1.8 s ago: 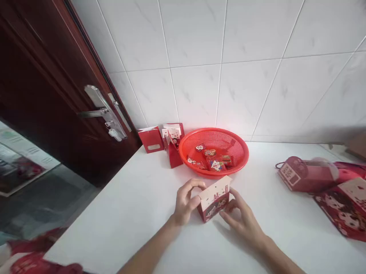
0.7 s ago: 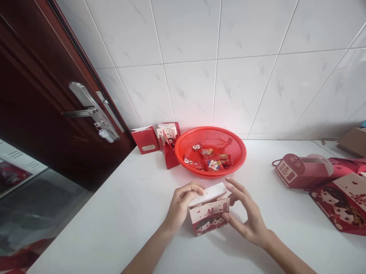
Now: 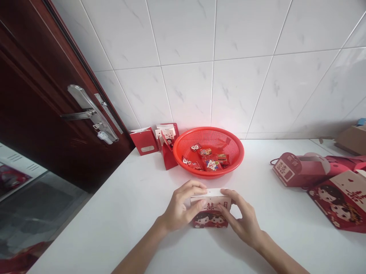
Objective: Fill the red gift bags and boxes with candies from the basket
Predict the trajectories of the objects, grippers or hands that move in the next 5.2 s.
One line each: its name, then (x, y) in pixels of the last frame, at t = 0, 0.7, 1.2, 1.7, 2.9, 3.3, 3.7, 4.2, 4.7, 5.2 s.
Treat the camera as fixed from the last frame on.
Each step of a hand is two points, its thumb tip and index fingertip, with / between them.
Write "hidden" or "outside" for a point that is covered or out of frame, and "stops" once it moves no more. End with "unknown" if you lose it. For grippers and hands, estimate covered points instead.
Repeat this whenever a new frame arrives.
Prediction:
bunch of red wrapped candies: hidden hidden hidden hidden hidden hidden (219, 168) (227, 154) (225, 151) (226, 149)
left hand: (204, 201)/(209, 195) (216, 162)/(218, 162) (208, 169)/(208, 163) (213, 175)/(214, 163) (216, 165)/(218, 162) (218, 169)/(215, 169) (223, 174)/(213, 173) (233, 152)/(227, 162) (227, 153)/(217, 159) (226, 149)/(212, 157)
right hand: (222, 203)/(221, 193) (236, 212)/(235, 187) (241, 193)/(238, 181) (239, 192)/(236, 181) (238, 186)/(233, 179) (238, 185)/(234, 180) (241, 184)/(237, 179) (232, 155)/(234, 150) (226, 148)/(230, 156) (228, 147)/(229, 154)

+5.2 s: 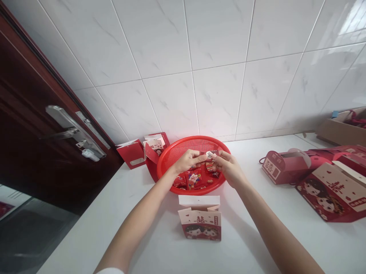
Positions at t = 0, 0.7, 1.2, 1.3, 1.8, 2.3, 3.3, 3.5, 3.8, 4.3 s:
left hand: (209, 156)/(198, 164) (182, 187)/(185, 175) (194, 177)/(196, 170) (196, 173)/(198, 166) (197, 158)/(198, 157) (206, 154)/(203, 157) (198, 147)/(198, 149) (197, 176)/(193, 172) (206, 192)/(198, 184) (197, 161)/(195, 159)

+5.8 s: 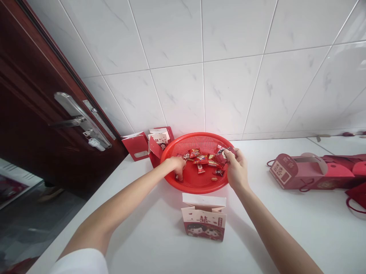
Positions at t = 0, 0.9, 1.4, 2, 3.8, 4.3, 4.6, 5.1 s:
bunch of red wrapped candies: (221, 153) (220, 155) (217, 159) (218, 162) (221, 155) (222, 156) (221, 157) (218, 159)
small red candy packet with cream label: (201, 168) (201, 168) (201, 168) (201, 168) (201, 168) (204, 168) (211, 149) (207, 157)
left hand: (180, 184)/(179, 176) (199, 149)/(199, 153) (198, 149)/(199, 151) (201, 155)/(203, 150) unknown
right hand: (225, 148)/(228, 155) (222, 148)/(222, 153) (217, 151)/(219, 156) (217, 153)/(221, 159) (225, 148)/(226, 152) (225, 148)/(226, 152) (224, 148)/(225, 152) (220, 150)/(223, 155)

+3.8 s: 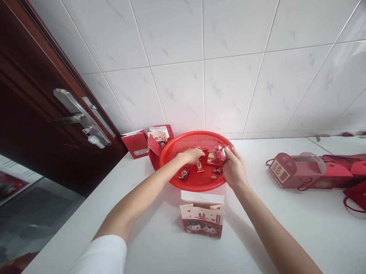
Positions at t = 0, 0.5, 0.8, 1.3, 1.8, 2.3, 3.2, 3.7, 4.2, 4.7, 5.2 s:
bunch of red wrapped candies: (220, 154) (221, 154) (220, 156) (217, 158) (213, 160) (212, 159) (213, 160) (210, 160) (209, 161) (207, 159) (210, 155)
small red candy packet with cream label: (200, 166) (203, 166) (210, 147) (206, 155) (201, 160) (200, 161) (201, 166) (196, 163) (194, 164) (192, 163) (193, 158)
right hand: (224, 146)/(224, 150) (224, 146)/(225, 151) (223, 146)/(224, 151) (219, 148)/(221, 153) (213, 152)/(213, 155) (212, 151)/(213, 154) (211, 151)/(211, 154) (208, 153)/(210, 157) (201, 159)/(206, 157) (201, 161)/(205, 160) (205, 157)/(205, 156)

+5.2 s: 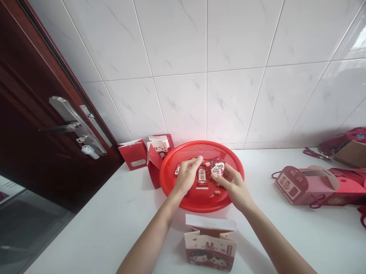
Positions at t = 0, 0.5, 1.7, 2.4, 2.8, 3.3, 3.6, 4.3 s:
left hand: (204, 156)/(205, 169) (201, 160)/(204, 155) (205, 162)/(207, 163) (204, 162)/(206, 160) (204, 162)/(206, 160) (203, 162)/(205, 159) (203, 163)/(205, 163) (203, 163)/(206, 162)

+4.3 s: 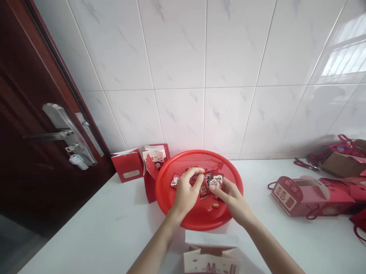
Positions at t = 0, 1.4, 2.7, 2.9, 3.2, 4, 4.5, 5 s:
bunch of red wrapped candies: (214, 182) (215, 184) (221, 194) (212, 203) (219, 194) (270, 268) outside outside
small red candy packet with cream label: (204, 190) (206, 185) (198, 197) (194, 201) (199, 192) (220, 256) (207, 259) (203, 267)
left hand: (203, 174)/(206, 173) (203, 174)/(208, 172) (194, 196)/(191, 187) (191, 201)/(189, 192) (191, 204)/(186, 189) (205, 267)/(207, 247) (196, 257)/(198, 266) (200, 266)/outside
right hand: (210, 183)/(208, 182) (207, 187)/(209, 182) (215, 199)/(212, 189) (208, 214)/(207, 200) (212, 200)/(212, 190) outside/(250, 247) outside/(234, 260) outside/(225, 260)

